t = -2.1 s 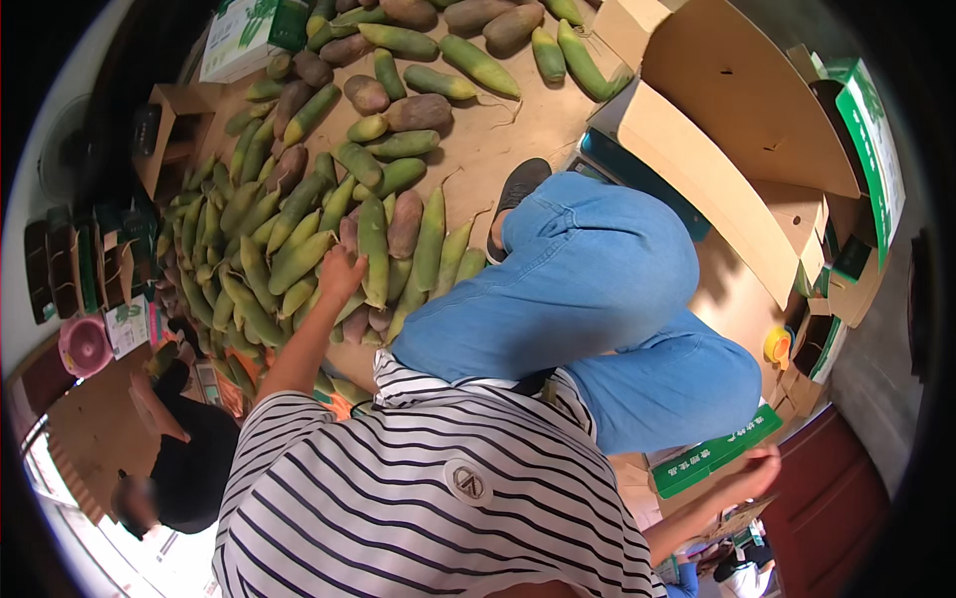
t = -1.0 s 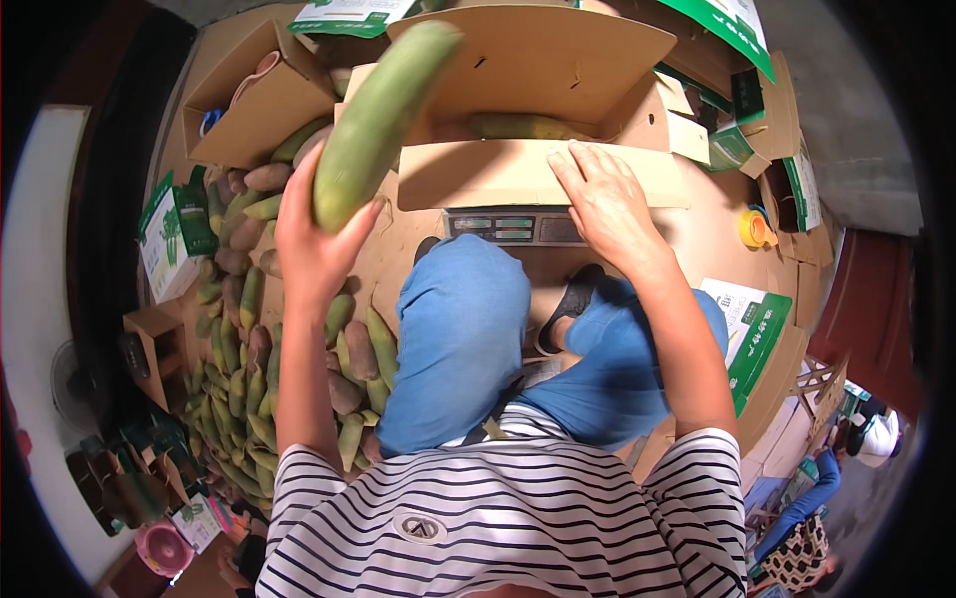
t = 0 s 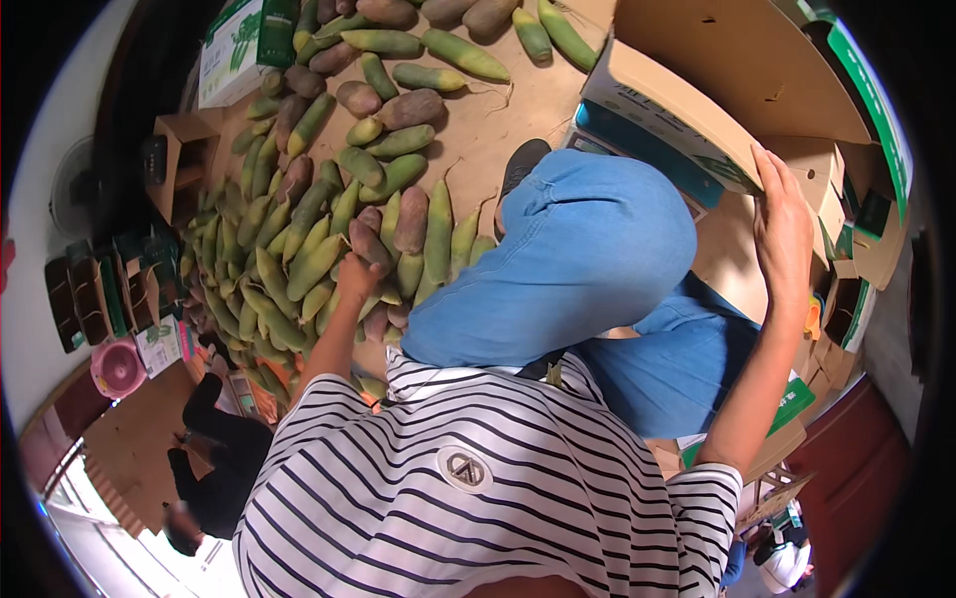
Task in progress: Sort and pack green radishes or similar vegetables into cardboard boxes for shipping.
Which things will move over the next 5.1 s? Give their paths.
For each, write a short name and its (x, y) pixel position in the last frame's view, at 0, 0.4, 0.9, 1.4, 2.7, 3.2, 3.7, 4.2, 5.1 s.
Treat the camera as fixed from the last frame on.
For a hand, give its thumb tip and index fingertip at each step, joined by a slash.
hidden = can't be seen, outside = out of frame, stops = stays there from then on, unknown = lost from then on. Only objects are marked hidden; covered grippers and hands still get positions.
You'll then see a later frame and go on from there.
stubby purple radish: (369, 244) (368, 232) (418, 100) (721, 84) (643, 65) (643, 65) (643, 65) (643, 65) hidden
long purple radish: (411, 218) (411, 218) (411, 218) hidden (420, 142) (718, 95) stops
long green radish: (438, 232) (438, 232) (438, 232) (438, 232) (438, 232) (438, 232) (438, 232) (431, 221) (749, 88)
left hand: (378, 267)/(356, 256) (392, 248)/(352, 253) (440, 136)/(399, 102) (606, 42)/outside (421, 177)/(406, 164) (656, 51)/outside (429, 264)/(406, 259) (430, 248)/(422, 258) (675, 59)/(686, 5)
right hand: (770, 192)/(761, 146) (768, 195)/(763, 143) (743, 197)/(753, 152) (745, 189)/(751, 150) (762, 197)/(755, 171) (759, 198)/(753, 163) (775, 195)/(760, 153) (768, 193)/(760, 159) (760, 185)/(756, 169)

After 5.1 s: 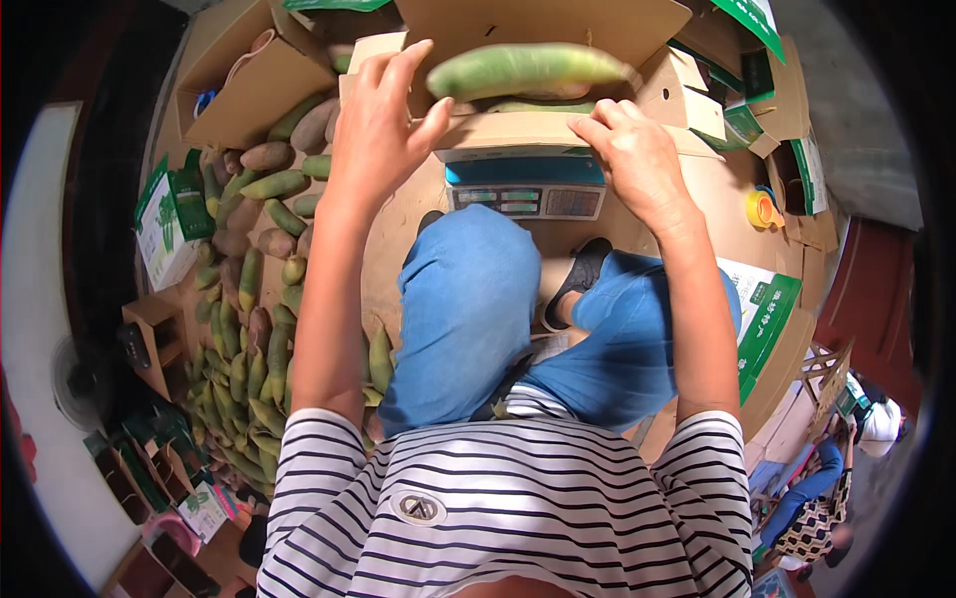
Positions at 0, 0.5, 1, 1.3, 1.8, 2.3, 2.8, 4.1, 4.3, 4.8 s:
green and white cardboard box with yellow handle: (762, 321) (762, 321) (762, 321) (762, 321) (762, 321) (762, 321) (762, 321) (762, 321) (736, 337) (765, 295)
long green radish: (530, 70) (602, 107) stops
left hand: (447, 102)/(427, 49) (465, 236)/(458, 190) (578, 120)/(595, 55) (597, 114)/(586, 71) (613, 168)/(597, 105) (597, 129)/(593, 105) (592, 118)/(596, 103) (570, 114)/(602, 85) (576, 117)/(585, 94) (572, 118)/(568, 103)
right hand: (600, 143)/(588, 132) (583, 145)/(586, 135) (585, 120)/(605, 132) (606, 104)/(621, 118) (616, 97)/(632, 113) (615, 98)/(627, 109) (616, 97)/(630, 111) (792, 253)/(816, 238) (754, 355)/(771, 362) (800, 316)/(794, 318)

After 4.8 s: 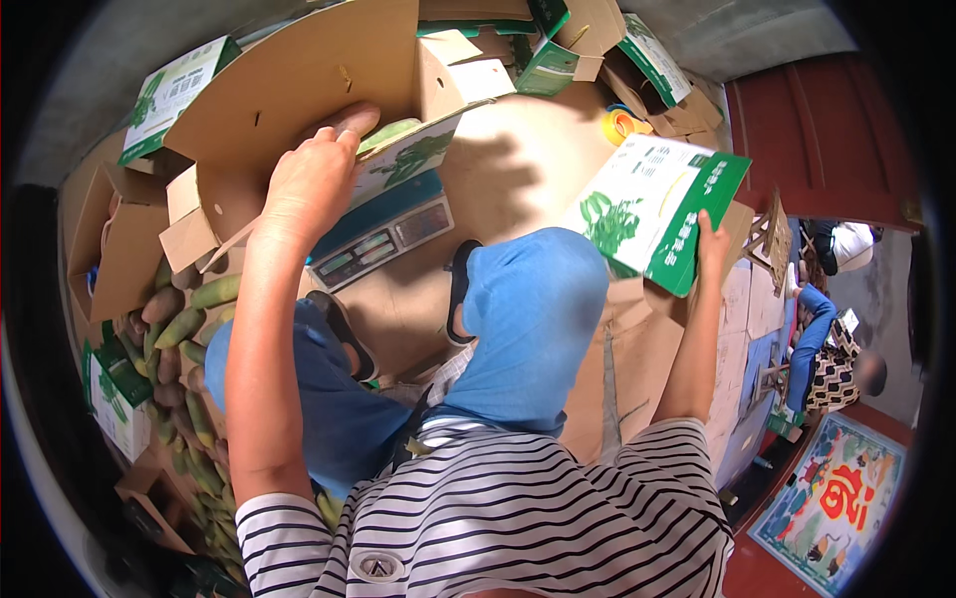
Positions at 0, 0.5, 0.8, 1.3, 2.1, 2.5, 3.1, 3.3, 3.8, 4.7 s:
open green and white cardboard box: (329, 135) (329, 135) (329, 135) (329, 135) (397, 141) (578, 237) (646, 346) (653, 377) (641, 387) (621, 399)
green and white cardboard box with yellow handle: (657, 209) (624, 131) (620, 115) (642, 177) stops
left hand: (354, 166)/(345, 154) (360, 165)/(350, 152) (363, 168)/(351, 157) (363, 171)/(352, 165) (404, 183)/(408, 177) (586, 253)/(595, 250) (475, 177)/(476, 160) (463, 182)/(462, 163) (432, 179)/(430, 161) (429, 185)/(421, 172)
right hand: (705, 209)/(701, 213) (674, 126)/(678, 138) (654, 90)/(662, 99) (482, 36)/(475, 18) (501, 58)/(510, 52) (672, 273)/(682, 278) (681, 411)/(677, 426) (670, 441)/(665, 456) (693, 423)/(696, 430) (723, 401)/(729, 399)

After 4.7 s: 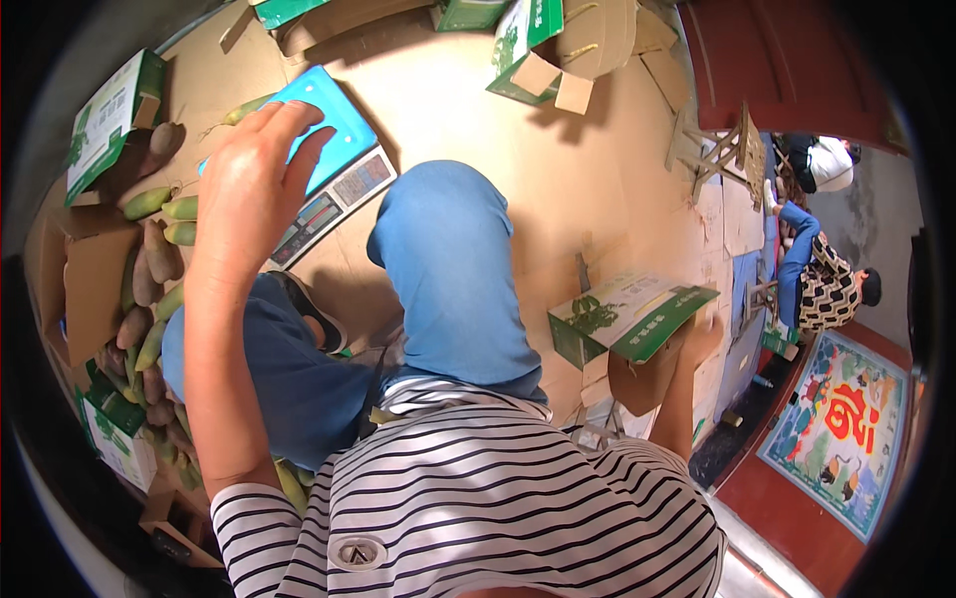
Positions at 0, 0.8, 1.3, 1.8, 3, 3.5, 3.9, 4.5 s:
green and white cardboard box with yellow handle: (553, 48) (531, 32) (556, 143) (377, 98) (212, 153) (221, 142) (227, 161) (227, 161)
green radish: hidden hidden hidden hidden hidden (267, 518) (267, 518) (293, 494)
left hand: (324, 133)/(313, 123) (306, 146)/(292, 135) (319, 137)/(305, 125) (192, 108)/(174, 108) (283, 154)/(270, 125) (290, 127)/(266, 104) (243, 407)/(233, 409) (301, 475)/(290, 474)
right hand: (709, 319)/(716, 316) (602, 83)/(608, 85) (584, 169)/(593, 163) (569, 83)/(563, 66) (311, 202)/(260, 142) (298, 184)/(245, 142) (324, 168)/(238, 141) (325, 169)/(239, 148)

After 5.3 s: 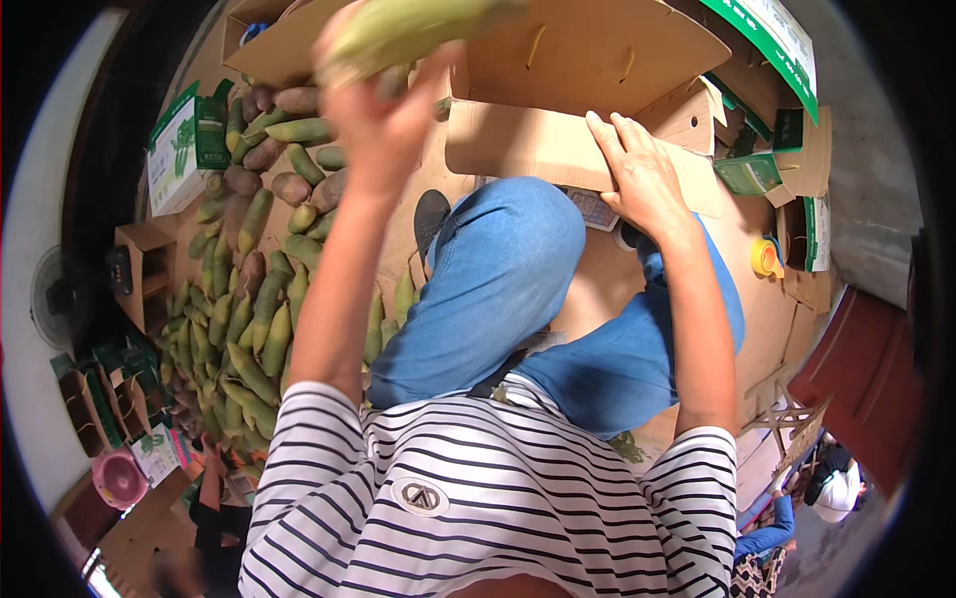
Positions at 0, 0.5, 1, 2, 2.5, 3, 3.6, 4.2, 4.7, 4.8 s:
green radish: (418, 30) (589, 106) (589, 106) (589, 106) (589, 106) hidden hidden hidden hidden hidden
green radish: (333, 383) (333, 383) (333, 383) (334, 325) (382, 35) (626, 112) stops
long green radish: (296, 292) (296, 292) (296, 292) (296, 292) (296, 292) (296, 292) (303, 313) (325, 291) (389, 101) (477, 67)
left hand: (449, 59)/(398, 13) (534, 80)/(529, 57) (329, 350)/(313, 339) (348, 333)/(328, 316) (436, 50)/(355, 1) (408, 191)/(397, 170) (323, 352)/(304, 347) (329, 295)/(348, 303) (390, 195)/(375, 167) (445, 149)/(418, 105)
right hand: (607, 187)/(596, 114) (612, 189)/(597, 121) (627, 182)/(600, 114) (616, 180)/(595, 115) (615, 181)/(595, 115) (613, 180)/(599, 115) (634, 178)/(606, 110) (627, 179)/(601, 112) stops

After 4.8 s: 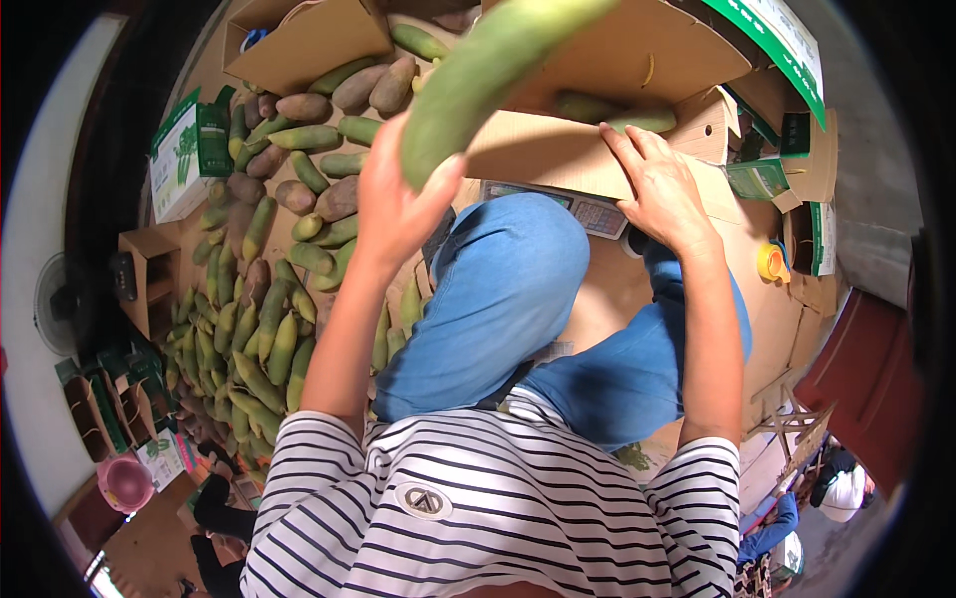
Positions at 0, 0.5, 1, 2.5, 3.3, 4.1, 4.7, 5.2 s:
short green radish: (311, 257) (311, 257) (312, 256) (555, 106) hidden hidden hidden hidden
small yellow-green radish: (308, 227) (308, 227) (308, 227) (308, 227) (295, 234) (371, 78) (616, 106) (616, 106)
left hand: (452, 160)/(423, 114) (392, 228)/(387, 215) (325, 253)/(328, 265) (431, 162)/(426, 150) (319, 219)/(318, 222) (320, 129)/(342, 79) (379, 271)/(373, 266) (386, 348)/(379, 341)
right hand: (632, 191)/(611, 126) (640, 191)/(620, 128) (650, 189)/(624, 127) (621, 190)/(611, 130) (627, 190)/(617, 129) (612, 190)/(615, 133) (632, 185)/(622, 123) (643, 186)/(620, 120)

